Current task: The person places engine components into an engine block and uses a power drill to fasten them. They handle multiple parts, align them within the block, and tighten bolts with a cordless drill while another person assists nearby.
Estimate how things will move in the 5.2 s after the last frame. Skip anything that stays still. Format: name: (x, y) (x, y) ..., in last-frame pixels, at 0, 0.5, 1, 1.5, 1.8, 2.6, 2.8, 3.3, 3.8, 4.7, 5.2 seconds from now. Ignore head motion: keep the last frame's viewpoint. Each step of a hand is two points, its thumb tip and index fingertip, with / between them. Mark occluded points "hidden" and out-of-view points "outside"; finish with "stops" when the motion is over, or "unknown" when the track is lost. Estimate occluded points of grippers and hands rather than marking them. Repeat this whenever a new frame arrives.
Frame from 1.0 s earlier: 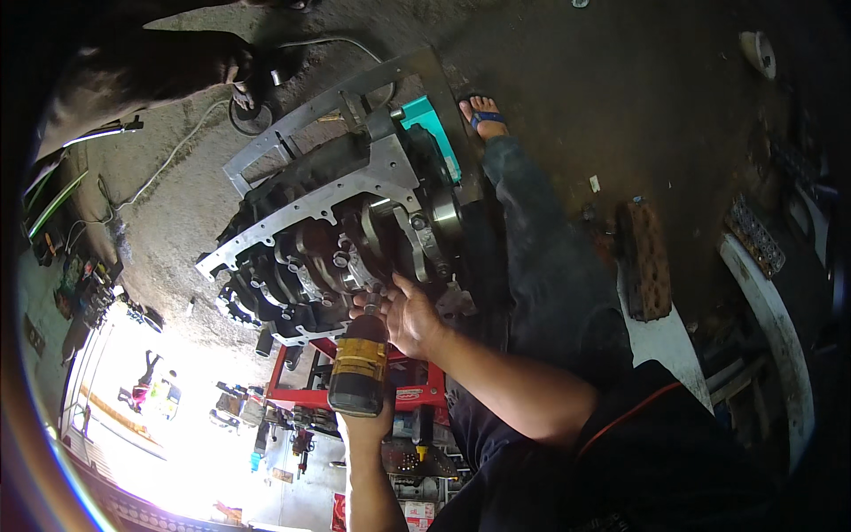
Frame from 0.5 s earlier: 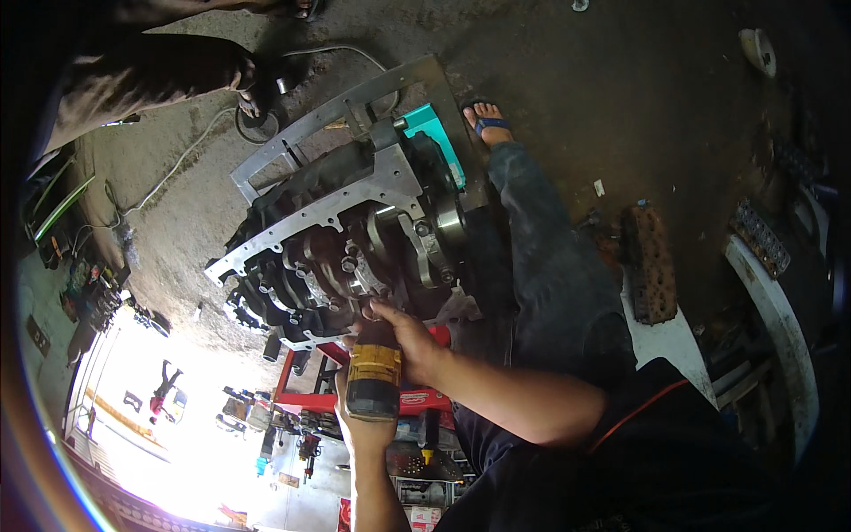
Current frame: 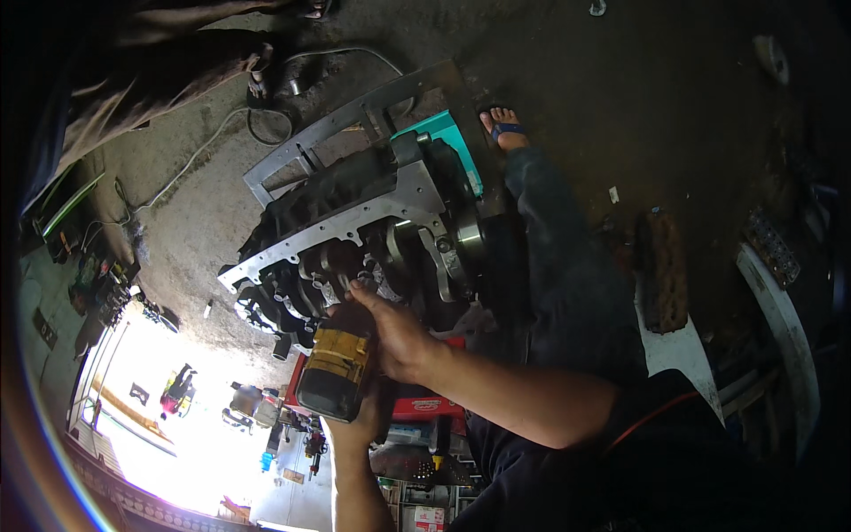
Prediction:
yellow and black cordless impact drill: (339, 363) (347, 355) (375, 391) (436, 480) (465, 515) (489, 496) (481, 496) (482, 495) (431, 417) (508, 426) (521, 433)
left hand: (375, 382)/(364, 362) (371, 375)/(363, 355) (295, 329)/(299, 312) (392, 271)/(367, 267) (388, 268)/(367, 258) (388, 264)/(363, 255) (387, 267)/(363, 260) (389, 265)/(363, 259) (464, 426)/(425, 383) (495, 408)/(493, 386) (512, 411)/(510, 389)
right hand: (356, 283)/(336, 300) (355, 281)/(342, 292) (353, 310)/(352, 328) (383, 444)/(385, 449) (408, 516)/(406, 478) (469, 507)/(439, 461) (464, 506)/(440, 467) (455, 500)/(443, 462) (428, 350)/(396, 369) (379, 236)/(367, 237) (410, 220)/(398, 238)

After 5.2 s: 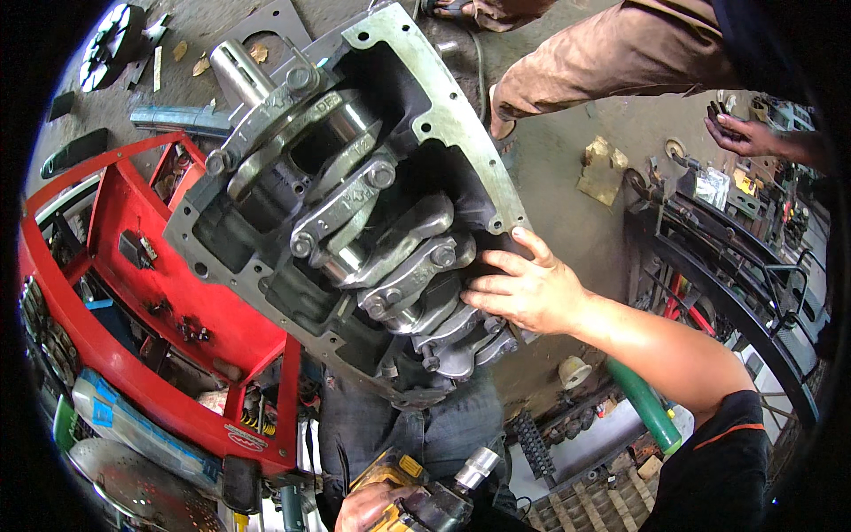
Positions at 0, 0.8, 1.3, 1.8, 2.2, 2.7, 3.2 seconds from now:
yellow and black cordless impact drill: (423, 512) (379, 460) (413, 447) (416, 439) (404, 439) (393, 484) (413, 477)
left hand: (414, 491)/(399, 469) (401, 475)/(389, 457) (384, 459)/(371, 418) (405, 461)/(386, 434) (408, 465)/(389, 440) (417, 491)/(402, 480) (430, 488)/(422, 476)
right hand: (499, 302)/(471, 296) (487, 298)/(468, 293) (480, 300)/(480, 299) (476, 301)/(477, 298) (477, 305)/(475, 297) (467, 325)/(461, 317) (489, 316)/(471, 306)

